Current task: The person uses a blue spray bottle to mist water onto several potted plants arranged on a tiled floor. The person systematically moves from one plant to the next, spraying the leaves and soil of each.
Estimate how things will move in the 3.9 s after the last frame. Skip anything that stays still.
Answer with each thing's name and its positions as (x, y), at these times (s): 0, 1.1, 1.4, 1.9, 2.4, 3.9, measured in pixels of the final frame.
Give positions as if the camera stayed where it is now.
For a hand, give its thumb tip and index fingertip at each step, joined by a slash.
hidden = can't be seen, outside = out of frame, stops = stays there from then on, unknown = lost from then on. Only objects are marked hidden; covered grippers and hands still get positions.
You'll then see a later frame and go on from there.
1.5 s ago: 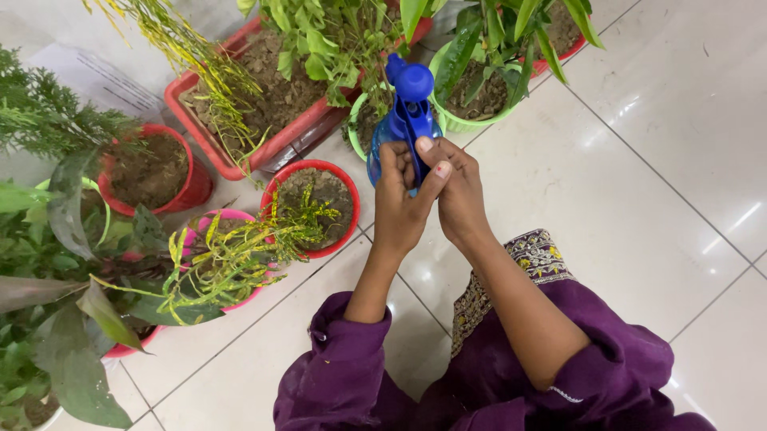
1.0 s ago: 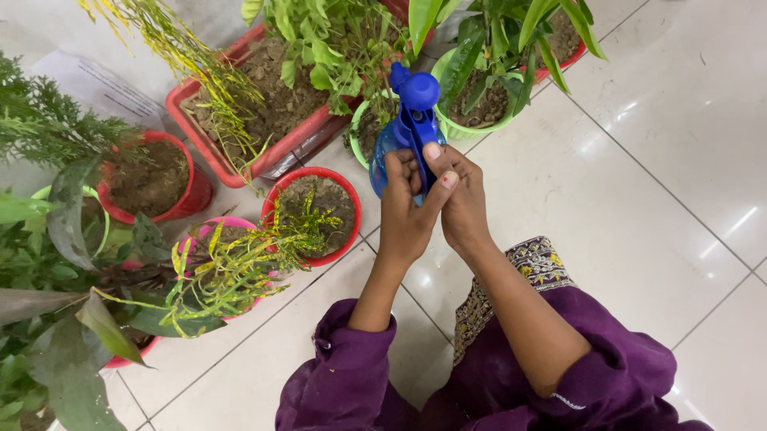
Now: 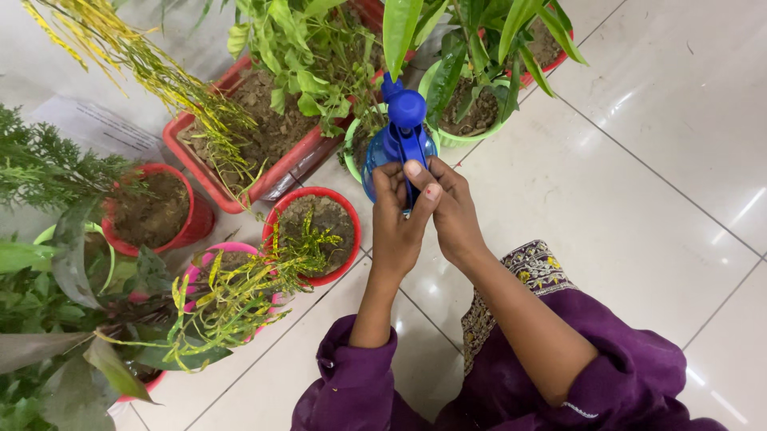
right hand: (414, 170)/(406, 180) (421, 169)/(410, 182) (428, 166)/(413, 186) (427, 164)/(411, 185) (427, 161)/(411, 183) (411, 164)/(406, 190)

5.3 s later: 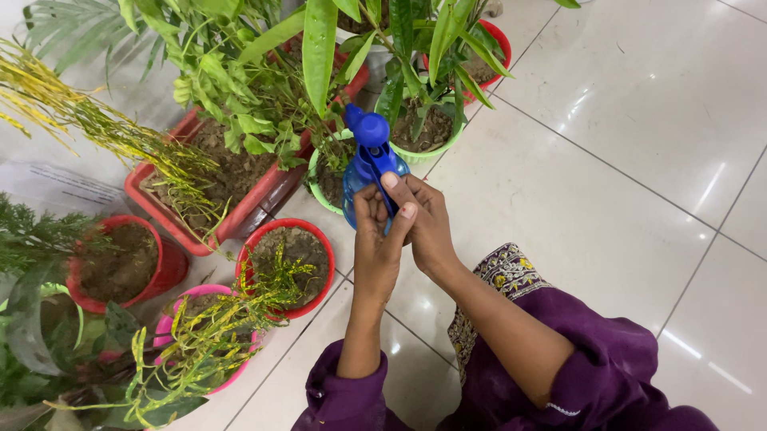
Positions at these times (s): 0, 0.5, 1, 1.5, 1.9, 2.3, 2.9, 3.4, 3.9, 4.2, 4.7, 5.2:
left hand: (407, 208)/(386, 182) (404, 209)/(382, 190) (401, 209)/(380, 191) (406, 207)/(382, 187) (409, 208)/(384, 190) (420, 206)/(398, 189) (425, 205)/(402, 182) (415, 205)/(391, 183) (418, 215)/(390, 180) (406, 211)/(390, 180) (414, 224)/(388, 182) (428, 224)/(396, 182)
right hand: (392, 178)/(388, 203) (382, 188)/(382, 212) (380, 190)/(378, 209) (384, 188)/(384, 209) (385, 192)/(382, 211) (395, 182)/(401, 211) (398, 179)/(399, 204) (387, 184)/(389, 206) (388, 183)/(387, 206) (390, 183)/(389, 202) (395, 182)/(387, 201) (407, 176)/(396, 198)

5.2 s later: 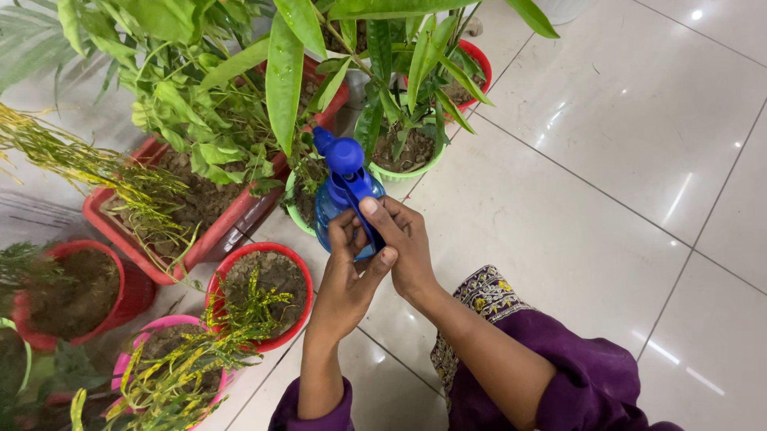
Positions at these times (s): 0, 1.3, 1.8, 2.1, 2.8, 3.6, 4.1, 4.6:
blue pump spray bottle: (346, 193) (349, 191) (397, 159) (431, 151) (418, 159) (425, 158) stops
left hand: (393, 251)/(360, 208) (388, 252)/(362, 206) (452, 219)/(417, 168) (484, 193)/(447, 158) stops
right hand: (370, 204)/(361, 225) (376, 191)/(365, 220) (438, 149)/(418, 181) (464, 138)/(446, 170) (452, 150)/(436, 176) (478, 137)/(454, 160) (467, 138)/(447, 172) (469, 138)/(445, 174)

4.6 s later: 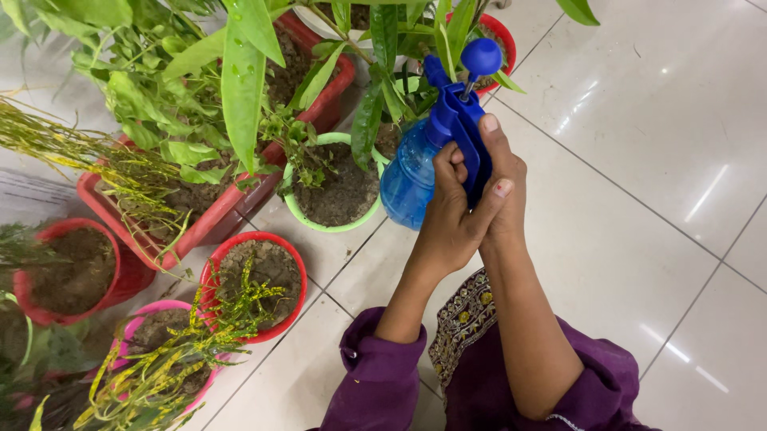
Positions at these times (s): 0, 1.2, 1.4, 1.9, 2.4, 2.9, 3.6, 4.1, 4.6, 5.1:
blue pump spray bottle: (441, 134) (412, 148) (386, 159) (303, 211) (227, 288) (218, 303) (231, 299) (235, 298) (226, 309) (231, 308)
left hand: (506, 187)/(460, 143) (472, 195)/(441, 165) (437, 211)/(402, 170) (373, 257)/(338, 231) (313, 311)/(271, 298) (289, 333)/(255, 307) (301, 347)/(268, 307) (311, 342)/(276, 309) (309, 345)/(268, 330) (308, 343)/(270, 326)
right hand: (492, 120)/(462, 157) (466, 132)/(440, 167) (432, 146)/(408, 182) (334, 199)/(331, 229) (257, 266)/(267, 283) (251, 278)/(259, 297) (272, 272)/(284, 297) (268, 279)/(285, 300) (263, 288)/(276, 309) (269, 281)/(279, 303)

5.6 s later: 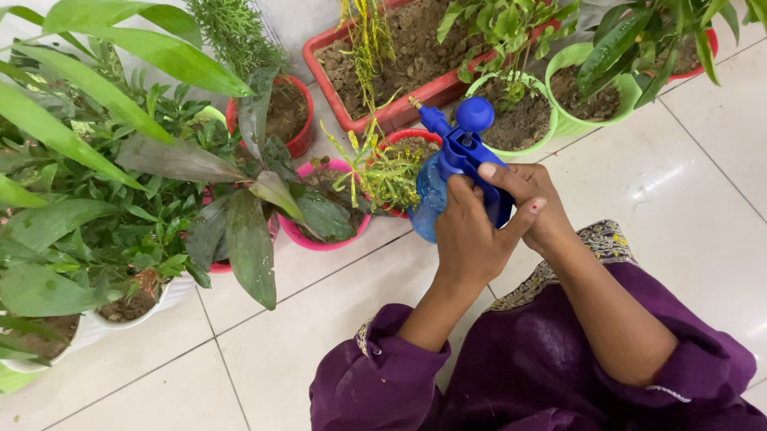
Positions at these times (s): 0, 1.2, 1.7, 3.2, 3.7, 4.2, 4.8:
blue pump spray bottle: (455, 165) (443, 168) (456, 166) (474, 201) (346, 230) (231, 270) (142, 348)
left hand: (542, 205)/(478, 190) (529, 203)/(470, 197) (546, 211)/(485, 199) (504, 96)/(481, 82) unknown
right hand: (487, 169)/(480, 190) (473, 169)/(468, 194) (493, 168)/(484, 197) (490, 186)/(465, 215) (383, 195)/(363, 233) (234, 228)/(244, 267) (155, 294)/(162, 318)

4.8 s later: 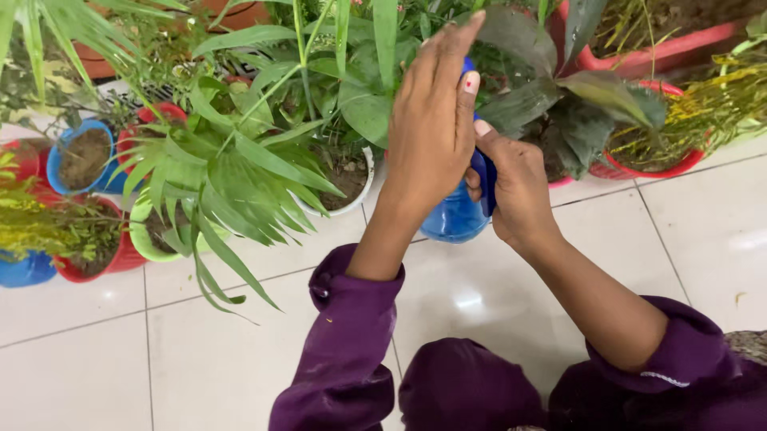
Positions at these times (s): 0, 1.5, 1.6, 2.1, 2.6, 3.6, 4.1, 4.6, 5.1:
blue pump spray bottle: (463, 168) (491, 84) (490, 81) (486, 64) (495, 61) (471, 95) (487, 82) (519, 70) (527, 72)
left hand: (472, 75)/(467, 30) (520, 91)/(503, 109) (520, 88)/(503, 105) (522, 83)/(496, 99) (553, 83)/(512, 92) (515, 114)/(493, 128) (540, 109)/(507, 110) (587, 122)/(540, 78) (592, 122)/(548, 89)
right hand: (484, 120)/(464, 152) (523, 77)/(500, 106) (517, 79)/(497, 110) (516, 75)/(495, 112) (543, 62)/(512, 104) (506, 103)/(497, 141) (533, 72)/(510, 123) (576, 40)/(539, 96) (581, 47)/(548, 98)

